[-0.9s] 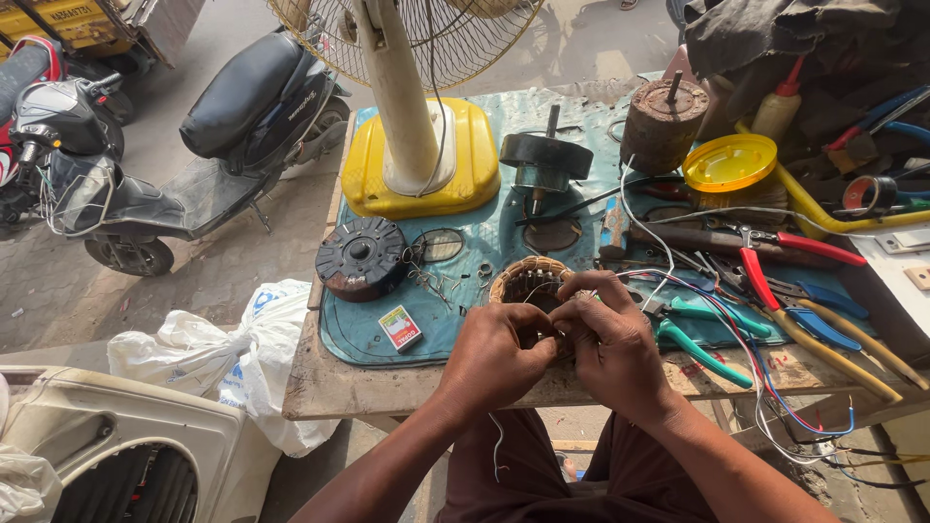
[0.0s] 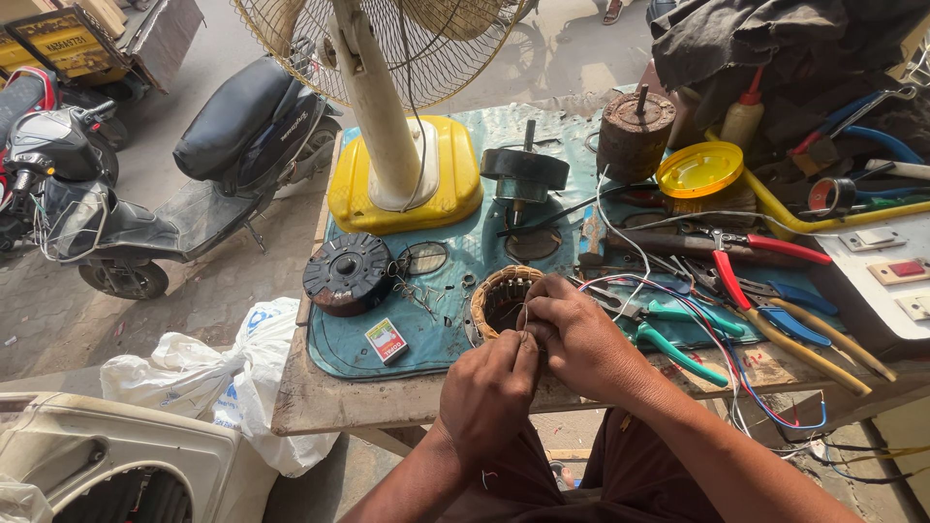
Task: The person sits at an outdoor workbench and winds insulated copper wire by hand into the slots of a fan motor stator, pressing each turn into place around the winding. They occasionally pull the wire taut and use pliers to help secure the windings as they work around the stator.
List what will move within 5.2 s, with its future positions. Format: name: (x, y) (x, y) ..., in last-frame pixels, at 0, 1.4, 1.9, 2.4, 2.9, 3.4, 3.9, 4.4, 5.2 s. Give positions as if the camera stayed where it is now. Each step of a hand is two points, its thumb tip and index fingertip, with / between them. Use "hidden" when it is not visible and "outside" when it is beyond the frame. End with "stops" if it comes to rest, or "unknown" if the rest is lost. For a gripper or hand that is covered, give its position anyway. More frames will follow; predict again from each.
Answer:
white binding thread: (487, 475) (481, 417) (478, 413) (473, 413) (471, 415) (485, 422) (489, 443) (509, 310) (484, 415)
left hand: (531, 364)/(530, 335) (519, 342)/(518, 341) (511, 333)/(509, 332) (511, 330)/(504, 330) (514, 323)/(503, 324) (522, 340)/(529, 345) (523, 347)/(520, 338) (529, 352)/(520, 348) (524, 341)/(527, 347)
right hand: (533, 328)/(527, 319) (540, 355)/(534, 324) (542, 359)/(539, 355) (536, 347)/(535, 350) (537, 356)/(534, 354) (558, 378)/(521, 342) (539, 328)/(530, 323) (533, 331)/(527, 329) (539, 353)/(550, 323)

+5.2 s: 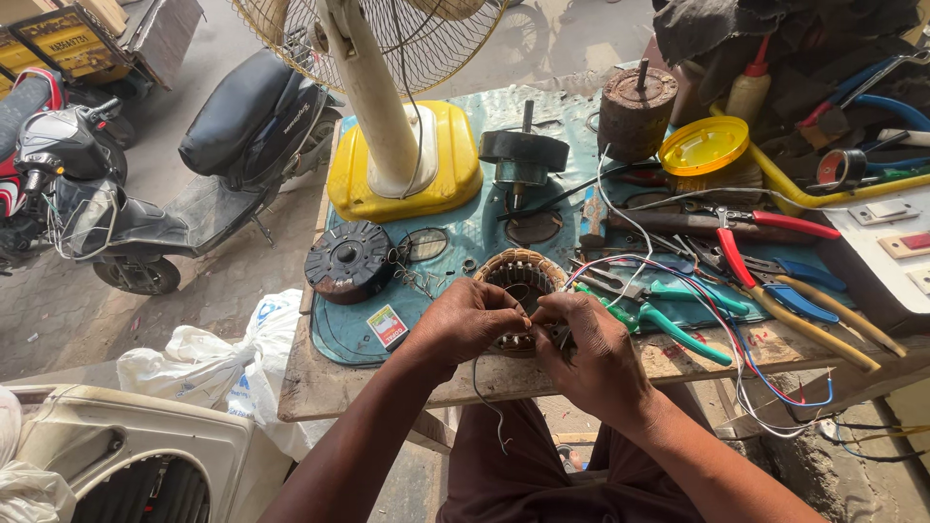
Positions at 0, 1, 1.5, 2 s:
left hand: (521, 323)/(525, 329) (502, 314)/(500, 316) (504, 311)/(500, 310) (497, 313)/(495, 294)
right hand: (535, 334)/(545, 303) (532, 322)/(523, 324) (534, 322)/(529, 324) (539, 327)/(530, 326)

